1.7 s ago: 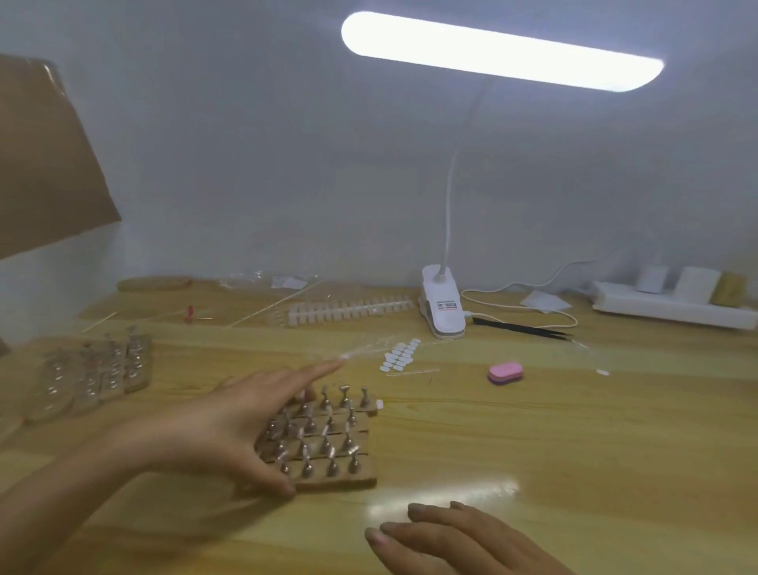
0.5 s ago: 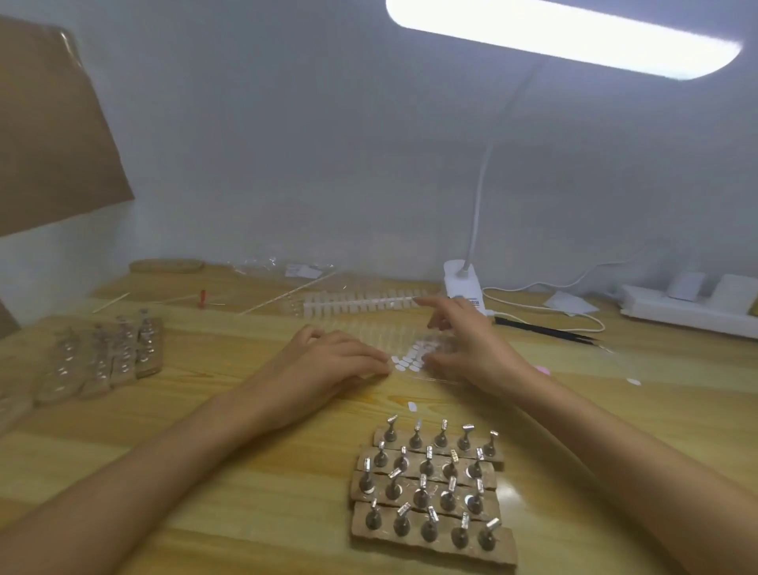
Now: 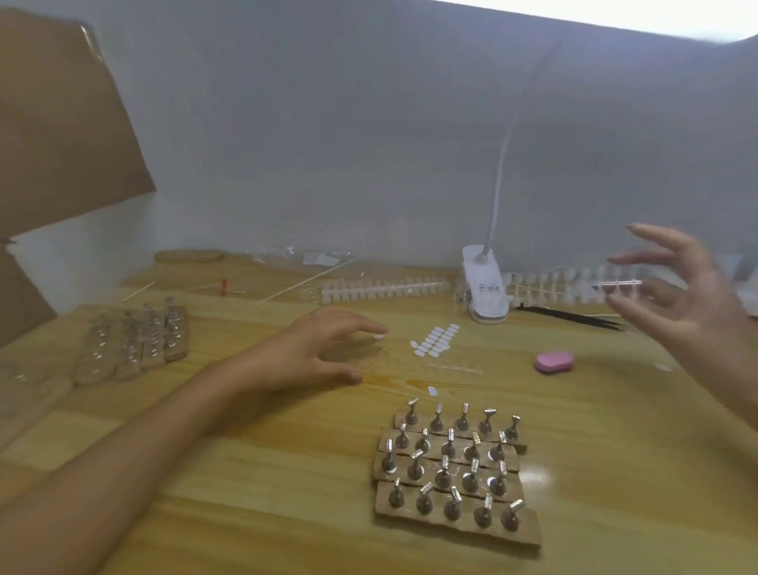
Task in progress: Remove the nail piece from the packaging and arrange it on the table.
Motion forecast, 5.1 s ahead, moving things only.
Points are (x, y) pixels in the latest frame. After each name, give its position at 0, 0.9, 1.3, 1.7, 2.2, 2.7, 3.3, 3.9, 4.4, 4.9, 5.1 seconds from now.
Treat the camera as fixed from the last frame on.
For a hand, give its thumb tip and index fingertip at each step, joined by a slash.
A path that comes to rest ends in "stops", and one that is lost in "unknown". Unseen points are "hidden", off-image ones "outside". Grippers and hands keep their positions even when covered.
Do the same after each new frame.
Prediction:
wooden nail display strip with five metal stands: (456, 512) (456, 512) (456, 512) (456, 512) (529, 457) stops
three-row wooden nail display rack: (450, 452) (450, 452) (450, 452) (450, 452) (509, 410) stops
clear strip of nail tips: (568, 287) (612, 309) (620, 307) (618, 300) (603, 297) (556, 290) (524, 303) (547, 262) (502, 229) (557, 239) (559, 249)
short clear strip of nail tips: hidden hidden hidden hidden hidden hidden hidden (583, 268) (633, 326) hidden hidden
sheet of white adhesive tabs: (436, 340) (444, 334) (405, 318) (416, 316) stops
left hand: (365, 381)/(391, 328) (417, 360)/(438, 337) (404, 330)/(416, 299) unknown
right hand: (605, 296)/(631, 227) (740, 326)/(737, 298) (739, 323)/(741, 293) (713, 332)/(725, 294) (679, 326)/(681, 281) (561, 298)/(562, 273) (520, 307)/(530, 282) (575, 273)/(550, 240) (607, 318)/(611, 279) (522, 287)/(516, 285) (527, 285)/(522, 295)

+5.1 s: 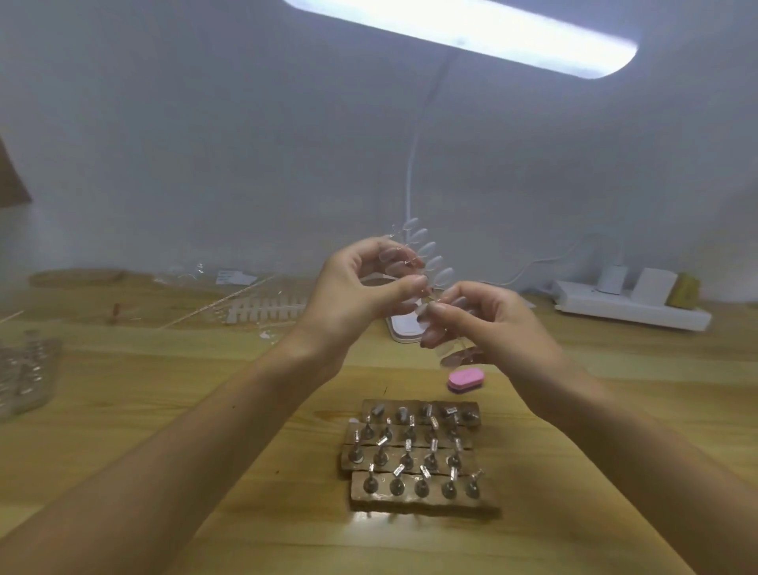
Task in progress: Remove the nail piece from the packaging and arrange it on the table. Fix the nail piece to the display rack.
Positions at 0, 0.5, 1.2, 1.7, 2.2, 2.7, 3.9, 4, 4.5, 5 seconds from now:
wooden nail display strip with five metal stands: (424, 490) (424, 490) (424, 490) (424, 490) (426, 488) (426, 483) (427, 440) (428, 427) (430, 420) (432, 429)
three-row wooden nail display rack: (410, 434) (410, 434) (410, 434) (410, 434) (413, 437) (411, 431) (414, 402) (415, 392) (419, 378) (419, 378)
pink and purple sponge block: (465, 378) (465, 378) (465, 378) (465, 378) (465, 378) (465, 378) (502, 351) (526, 362) (545, 454) (545, 454)
clear strip of nail tips: (429, 279) (456, 314) (469, 265) (675, 342) (675, 366) stops
short clear strip of nail tips: hidden hidden (530, 360) (530, 360) (534, 364) hidden (552, 383) (552, 383) (552, 383) (545, 378)
left hand: (423, 281)/(417, 265) (442, 301)/(434, 295) (460, 305)/(447, 222) (400, 322)/(420, 321) (388, 521)/(392, 346) (375, 510)/(371, 352) (387, 453)/(382, 342) (392, 441)/(384, 337) (379, 445)/(392, 388) (384, 443)/(403, 378)
right hand: (428, 307)/(425, 317) (435, 304)/(423, 323) (462, 282)/(458, 274) (658, 346)/(675, 323) (526, 378)/(524, 344) (481, 411)/(459, 390) (500, 354)/(503, 348) (524, 369)/(521, 361) (572, 409)/(562, 370) (538, 396)/(541, 368)

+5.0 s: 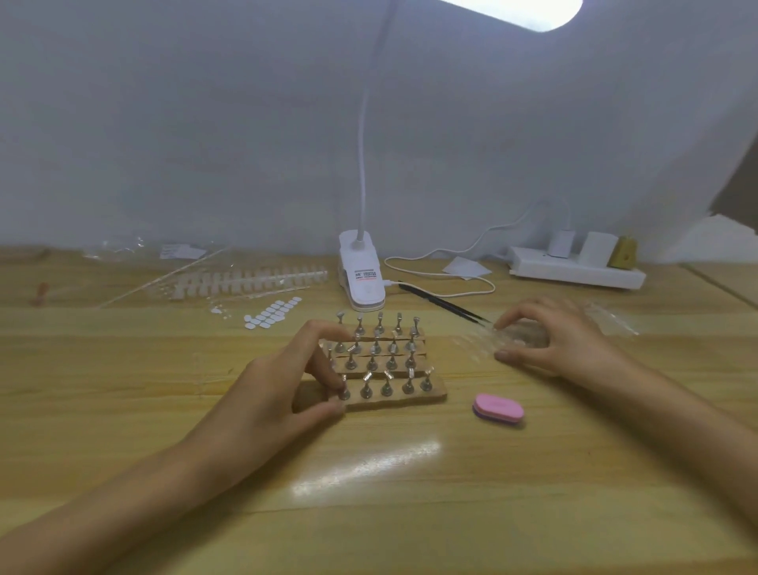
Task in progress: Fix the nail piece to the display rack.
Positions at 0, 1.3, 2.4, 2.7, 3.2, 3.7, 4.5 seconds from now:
wooden nail display strip with five metal stands: (388, 391) (377, 419) (371, 422) (380, 408) (366, 470) (388, 421) (392, 423)
short clear strip of nail tips: (497, 338) (383, 342) (317, 284) (314, 283) (280, 262) (309, 269) (392, 273)
left hand: (342, 408)/(357, 343) (362, 352)/(362, 341) (301, 290)/(300, 303) (294, 294)/(298, 304) (259, 277)/(264, 280) (292, 282)/(304, 280) (320, 245)/(320, 256)
right hand: (491, 355)/(494, 329) (408, 354)/(416, 321) (415, 443)/(368, 353) (422, 428)/(425, 398) (357, 402)/(317, 341) (409, 443)/(401, 305) (416, 265)/(415, 255)

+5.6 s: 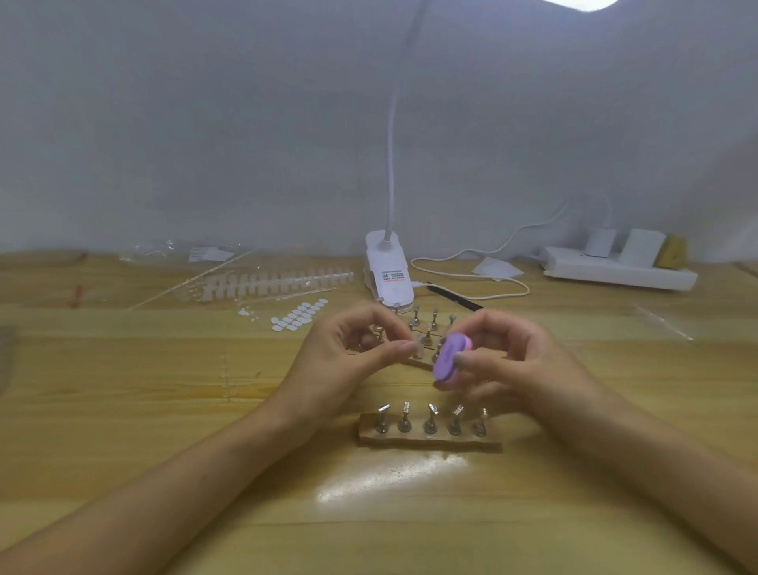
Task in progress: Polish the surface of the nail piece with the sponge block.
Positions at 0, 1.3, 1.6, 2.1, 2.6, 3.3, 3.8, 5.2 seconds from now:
three-row wooden nail display rack: (424, 337) (424, 337) (424, 337) (424, 337) (424, 337) (395, 343) stops
pink and purple sponge block: (451, 358) (438, 364) (432, 374) (430, 379) (535, 409) stops
single clear nail tip: (418, 347) (419, 357) (416, 349) (419, 357) (352, 299) hidden hidden hidden
left hand: (421, 348)/(413, 347) (425, 359)/(414, 360) (422, 350)/(412, 352) (423, 358)/(417, 361) (351, 298)/(345, 305) (362, 359)/(352, 359) (357, 359)/(347, 364) (360, 361)/(348, 368)
right hand: (445, 360)/(445, 342) (439, 366)/(440, 353) (434, 371)/(438, 360) (433, 375)/(438, 360) (514, 382)/(504, 369) (390, 318)/(388, 317) (454, 307)/(461, 316) (449, 299)/(457, 304)

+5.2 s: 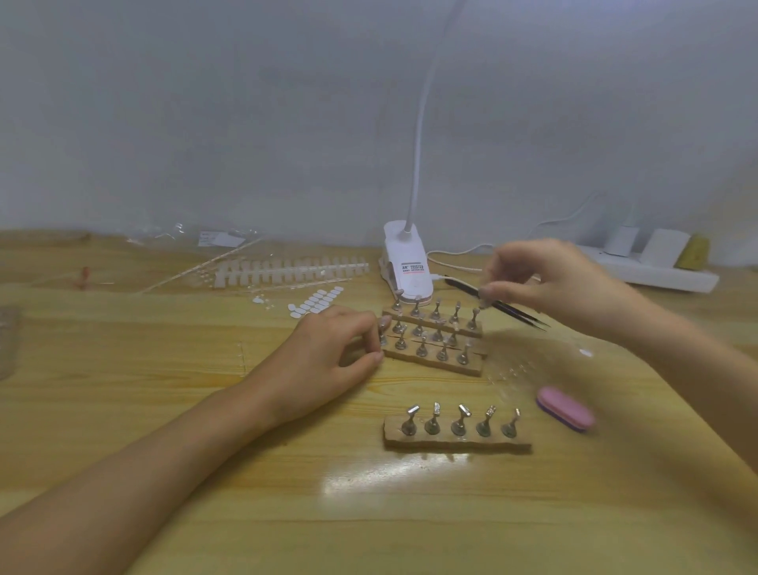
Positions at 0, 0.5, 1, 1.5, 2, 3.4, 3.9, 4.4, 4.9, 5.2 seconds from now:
three-row wooden nail display rack: (432, 337) (437, 336) (439, 329) (454, 327) stops
pink and purple sponge block: (565, 408) (565, 408) (565, 408) (559, 407) (455, 343) (470, 330) (477, 330) (461, 336) (445, 366) (452, 352)
left hand: (382, 353)/(371, 360) (380, 354)/(373, 361) (380, 349)/(383, 354) (414, 375)/(409, 377) (439, 340)/(430, 341) (437, 331)/(429, 336) (434, 337)/(422, 340) (439, 339)/(429, 339) (441, 341)/(434, 342) (443, 347)/(438, 347)
right hand: (476, 292)/(484, 297) (469, 357)/(472, 334) (466, 353)/(497, 318) (579, 433)/(545, 385) (463, 362)/(443, 329) (475, 324)/(459, 314) (481, 339)/(464, 321) (460, 342)/(447, 324) (447, 362)/(441, 347) (454, 355)/(446, 337)

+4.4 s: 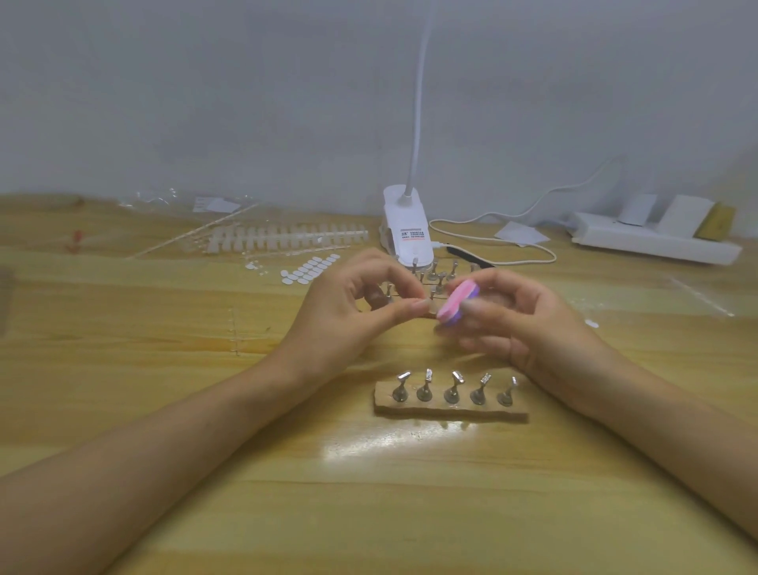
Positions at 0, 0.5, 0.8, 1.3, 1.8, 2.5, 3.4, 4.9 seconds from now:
pink and purple sponge block: (457, 302) (439, 333) (447, 318) (483, 303) (468, 316) (460, 327) (454, 324) (445, 328)
left hand: (433, 304)/(424, 305) (436, 306)/(429, 308) (438, 313)/(432, 313) (440, 311)/(428, 313) (447, 314)/(432, 314) stops
right hand: (455, 307)/(444, 290) (441, 329)/(437, 314) (449, 321)/(442, 304) (462, 290)/(461, 300) (460, 292)/(458, 317) (460, 291)/(455, 320) (456, 299)/(447, 320) (447, 306)/(437, 319)

